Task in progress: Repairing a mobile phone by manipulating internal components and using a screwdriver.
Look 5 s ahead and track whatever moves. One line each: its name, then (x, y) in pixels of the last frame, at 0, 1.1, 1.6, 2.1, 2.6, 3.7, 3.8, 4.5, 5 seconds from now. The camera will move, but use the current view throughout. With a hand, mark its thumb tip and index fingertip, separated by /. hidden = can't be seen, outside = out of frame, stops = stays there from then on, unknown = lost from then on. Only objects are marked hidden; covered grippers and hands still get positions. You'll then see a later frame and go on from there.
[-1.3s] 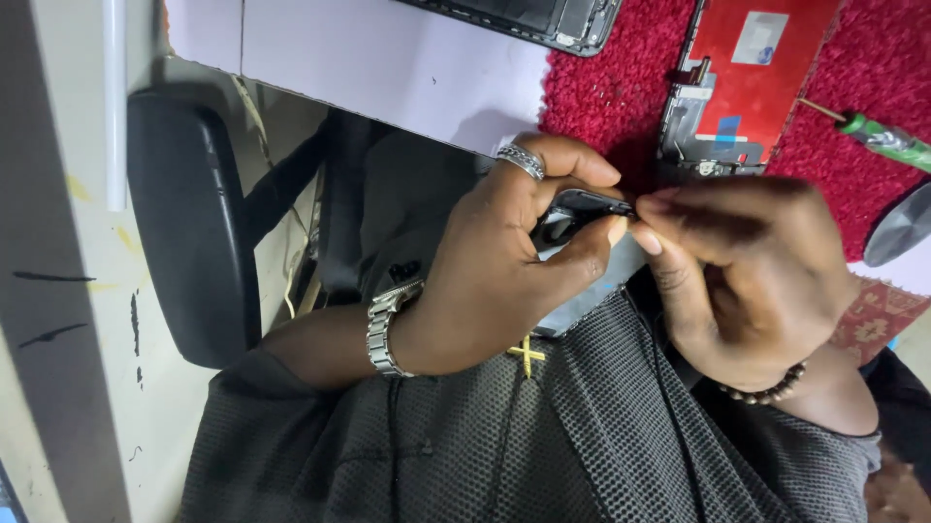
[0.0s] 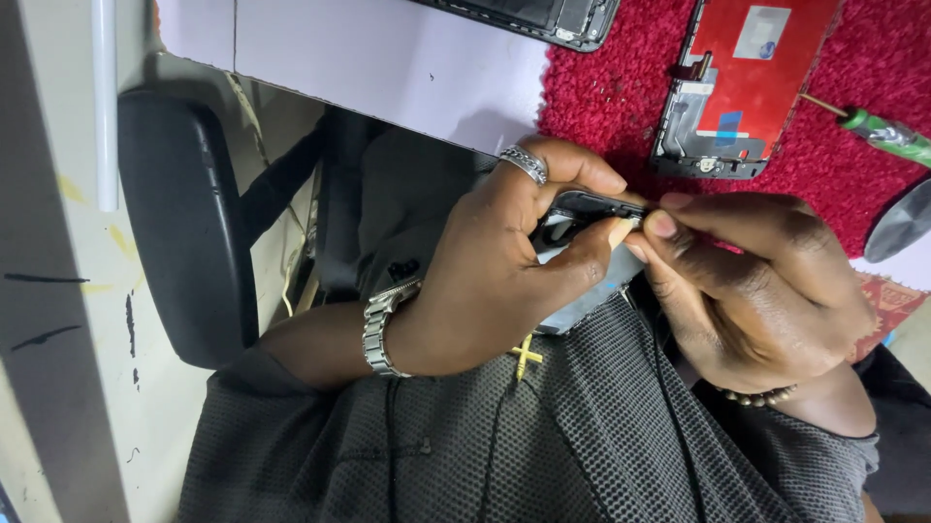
phone screen assembly with silver backplate: (594, 267) (580, 237) stops
green-handled screwdriver: (884, 134) (902, 141) (862, 106) (809, 59) outside (741, 143) (738, 140) (752, 154) (759, 163)
left hand: (620, 230)/(609, 183) (595, 182)/(578, 142) (594, 184)/(579, 142) (589, 186)/(574, 144) (592, 185)/(577, 148) (587, 185)/(570, 143) (586, 184)/(570, 144) (587, 188)/(573, 151) (587, 190)/(573, 151)
right hand: (636, 240)/(653, 230) (873, 156)/(919, 114) unknown

